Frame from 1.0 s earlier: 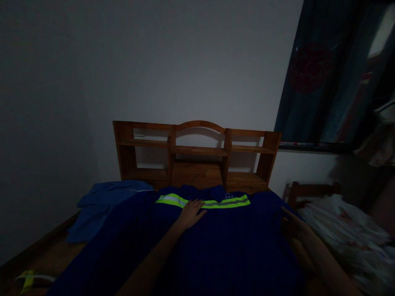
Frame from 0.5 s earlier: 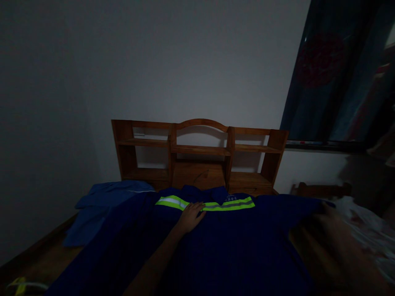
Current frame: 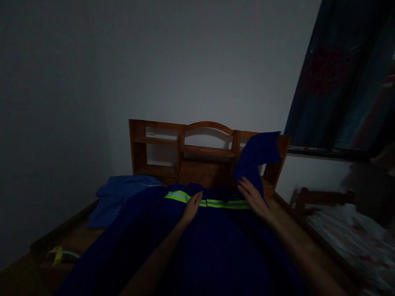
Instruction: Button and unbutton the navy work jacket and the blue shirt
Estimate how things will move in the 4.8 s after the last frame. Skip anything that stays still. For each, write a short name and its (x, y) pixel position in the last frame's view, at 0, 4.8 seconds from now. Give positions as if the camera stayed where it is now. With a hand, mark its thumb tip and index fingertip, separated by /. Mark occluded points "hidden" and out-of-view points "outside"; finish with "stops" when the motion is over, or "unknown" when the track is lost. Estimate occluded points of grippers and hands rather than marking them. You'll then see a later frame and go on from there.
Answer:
left hand: (200, 196)/(203, 193) (192, 203)/(192, 188)
right hand: (242, 188)/(239, 181) (243, 192)/(232, 193)

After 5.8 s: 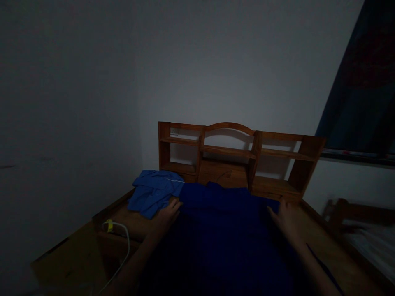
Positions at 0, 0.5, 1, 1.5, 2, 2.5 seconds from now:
navy work jacket: (225, 238) (228, 227) (220, 219) (220, 219) (218, 222) (222, 233)
left hand: (178, 211)/(182, 205) (178, 209)/(181, 210) (168, 214)/(170, 209) (169, 211)/(170, 212) (168, 215)/(181, 206) (175, 214)/(184, 204)
right hand: (267, 203)/(272, 197) (186, 184)/(189, 181) (195, 170)/(195, 171) (193, 172)/(194, 174) (211, 184)/(214, 180) (264, 211)/(271, 216)

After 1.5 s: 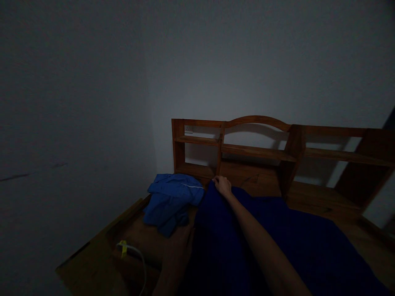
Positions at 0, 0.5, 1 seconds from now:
navy work jacket: (259, 247) (258, 252) (265, 269)
left hand: (192, 232)/(193, 231) (191, 237)/(206, 225) (200, 235)/(209, 222)
right hand: (215, 179)/(216, 180) (240, 196)/(243, 189) (323, 239)/(333, 247)

